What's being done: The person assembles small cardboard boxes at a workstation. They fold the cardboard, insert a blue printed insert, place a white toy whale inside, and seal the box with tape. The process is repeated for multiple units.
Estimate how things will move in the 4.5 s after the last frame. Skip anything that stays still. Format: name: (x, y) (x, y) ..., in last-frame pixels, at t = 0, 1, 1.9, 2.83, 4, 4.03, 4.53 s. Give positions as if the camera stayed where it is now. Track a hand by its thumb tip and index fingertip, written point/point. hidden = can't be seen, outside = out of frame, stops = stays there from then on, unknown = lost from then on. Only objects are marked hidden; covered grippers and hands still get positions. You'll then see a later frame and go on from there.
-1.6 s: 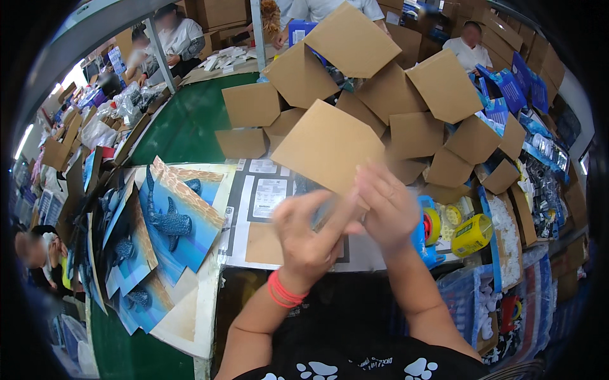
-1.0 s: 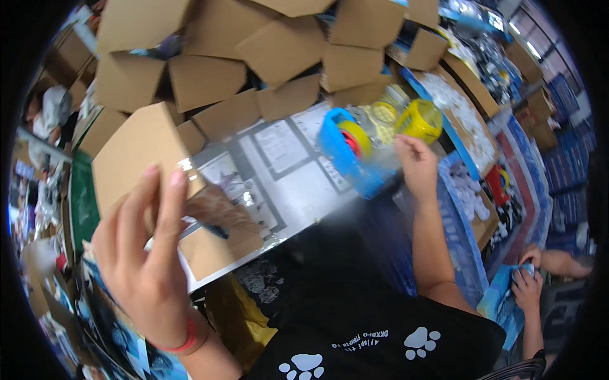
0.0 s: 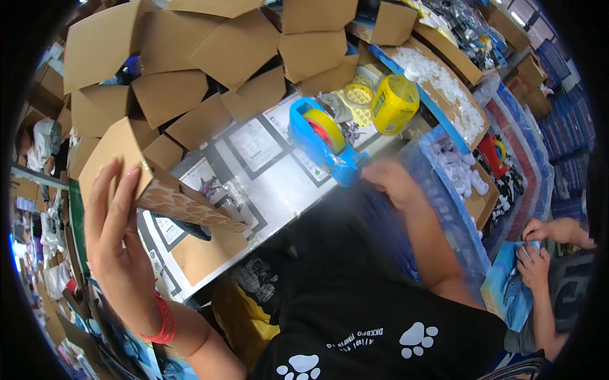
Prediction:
cardboard display insert with blue toy whale shark: (154, 187) (124, 182) (123, 185) (132, 191) (188, 242) (188, 247) (177, 220)
strip of clear tape: (362, 165) (182, 153) (193, 169) hidden hidden hidden hidden
left hand: (123, 210)/(131, 167) (148, 191)/(147, 156) (170, 203)/(151, 173) (165, 217)/(158, 183) (211, 310)/(176, 318) (197, 319)/(169, 325) (157, 218)/(146, 222)
right hand: (366, 172)/(366, 177) (190, 147)/(193, 161) (204, 162)/(213, 180) (197, 179)/(230, 186) (272, 117)/(253, 113) (268, 134)/(251, 131) (227, 218)/(218, 182)

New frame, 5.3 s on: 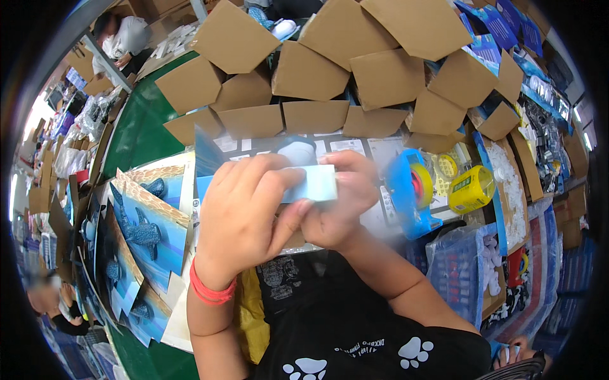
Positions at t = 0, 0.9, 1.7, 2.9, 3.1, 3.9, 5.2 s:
cardboard display insert with blue toy whale shark: (281, 190) (312, 185) (307, 188) (280, 178) (282, 176) (302, 184) (312, 185)
strip of clear tape: hidden hidden (427, 231) (338, 173) (338, 174) (321, 163) hidden
left hand: (315, 213)/(297, 173) (278, 186)/(285, 155) (277, 185)/(284, 155) (309, 196)/(312, 172) (309, 198)/(311, 171) (293, 188)/(326, 159) (292, 168)/(294, 140)
right hand: (295, 191)/(335, 175) (424, 222)/(423, 222) (429, 238)/(430, 241) (341, 174)/(356, 187) (342, 172)/(356, 190) (332, 168)/(335, 177) (431, 240)/(432, 241)

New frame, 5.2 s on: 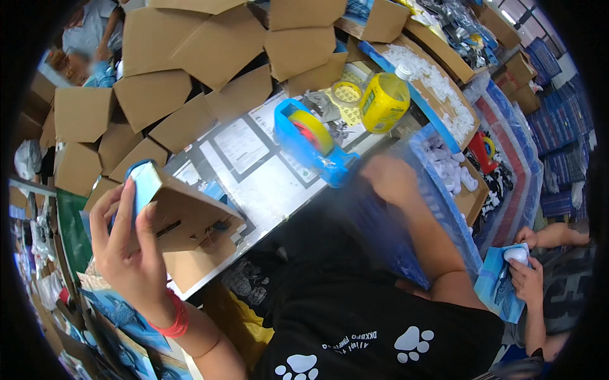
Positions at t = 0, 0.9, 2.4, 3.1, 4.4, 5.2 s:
cardboard display insert with blue toy whale shark: (171, 209) (171, 196) (176, 207) (173, 205) (188, 210) (184, 221)
strip of clear tape: (360, 165) (174, 169) (185, 159) hidden hidden hidden
left hand: (145, 206)/(131, 182) (168, 188)/(139, 188) (164, 186)/(154, 160) (147, 193)/(133, 165) (195, 236)/(173, 241) (285, 234)/(279, 217)
right hand: (366, 175)/(369, 175) (166, 171)/(199, 174) (187, 174)/(185, 167) (192, 166)/(163, 147) (450, 169)/(452, 169) (465, 178)/(468, 166)

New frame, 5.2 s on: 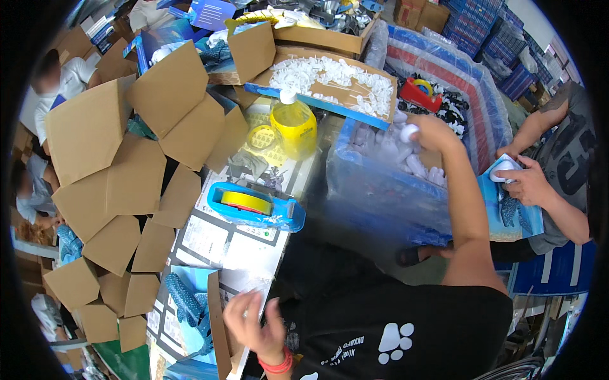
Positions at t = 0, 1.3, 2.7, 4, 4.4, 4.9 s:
white toy remote control: (409, 133) (277, 285) (226, 351) (208, 329) (175, 308) (203, 291)
small white plastic fastener: hidden (314, 76) hidden (240, 336) (237, 293) hidden
left hand: (272, 300)/(257, 293) (283, 295)/(289, 285) (255, 355)/(248, 351) (238, 342)/(231, 340) (204, 319)/(182, 294) (214, 300)/(195, 279)
right hand: (411, 139)/(408, 126) (312, 66)/(317, 66) (266, 355)/(235, 364) (250, 340)/(224, 331) (239, 294)/(237, 291) (229, 281)/(237, 283)

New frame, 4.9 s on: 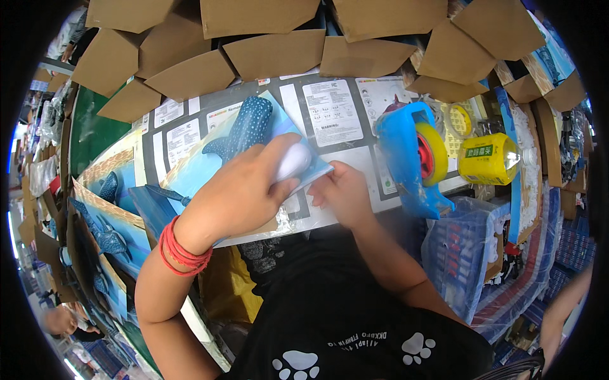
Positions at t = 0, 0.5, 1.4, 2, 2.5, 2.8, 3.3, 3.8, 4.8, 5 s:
cardboard display insert with blue toy whale shark: (233, 161) (234, 159) (233, 166) (236, 165) (234, 167) (236, 166) (239, 169) (240, 170) (226, 172) (225, 169)
white toy remote control: (290, 161) (295, 158) (298, 160) (303, 160) (301, 160) (304, 160) (309, 162) (312, 163) (280, 162) (279, 160)
left hand: (291, 183)/(296, 140) (294, 180)/(299, 137) (293, 170)/(303, 143) (296, 171)/(306, 143) (298, 173)/(306, 142) (300, 175)/(308, 141) (303, 178)/(311, 145) (304, 180)/(314, 145) (289, 195)/(297, 131) (294, 199)/(300, 128)
right hand: (310, 174)/(311, 182) (308, 177)/(323, 176) (314, 173)/(316, 186) (320, 173)/(313, 175) (326, 173)/(317, 184) (316, 179)/(321, 175) (312, 185)/(322, 175) (324, 181)/(327, 182) (334, 182)/(335, 173) (491, 169)/(487, 165)

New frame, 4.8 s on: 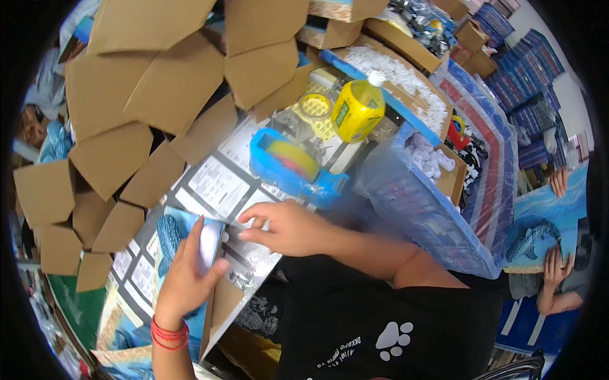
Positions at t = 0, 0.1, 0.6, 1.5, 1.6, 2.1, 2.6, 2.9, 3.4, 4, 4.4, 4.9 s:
white toy remote control: (208, 245) (208, 244) (212, 238) (204, 249) (215, 241) (201, 259) (201, 259) (201, 259) (210, 247) (214, 235) (216, 235) (219, 233)
small white plastic fastener: hidden hidden hidden (431, 63) (457, 61) (242, 262) (256, 298) (272, 298) hidden hidden hidden hidden
left hand: (225, 263)/(200, 218) (232, 264)/(201, 214) (238, 259)/(202, 214) (227, 280)/(216, 261) (233, 274)/(226, 258) (244, 274)/(252, 263) (252, 305)/(254, 304) (258, 304)/(261, 304) (207, 259)/(195, 229) (212, 249)/(200, 218) (219, 251)/(202, 223) (233, 260)/(204, 231)
right hand: (245, 234)/(246, 227) (349, 127)/(348, 125) (398, 85)/(403, 85) (434, 61)/(434, 62) (445, 56)/(445, 58) (249, 268)/(244, 270) (266, 312)/(240, 292) (278, 304)/(277, 293) (235, 272)/(238, 270) (236, 264)/(244, 265) (234, 265)/(241, 266) (237, 265)/(234, 257)

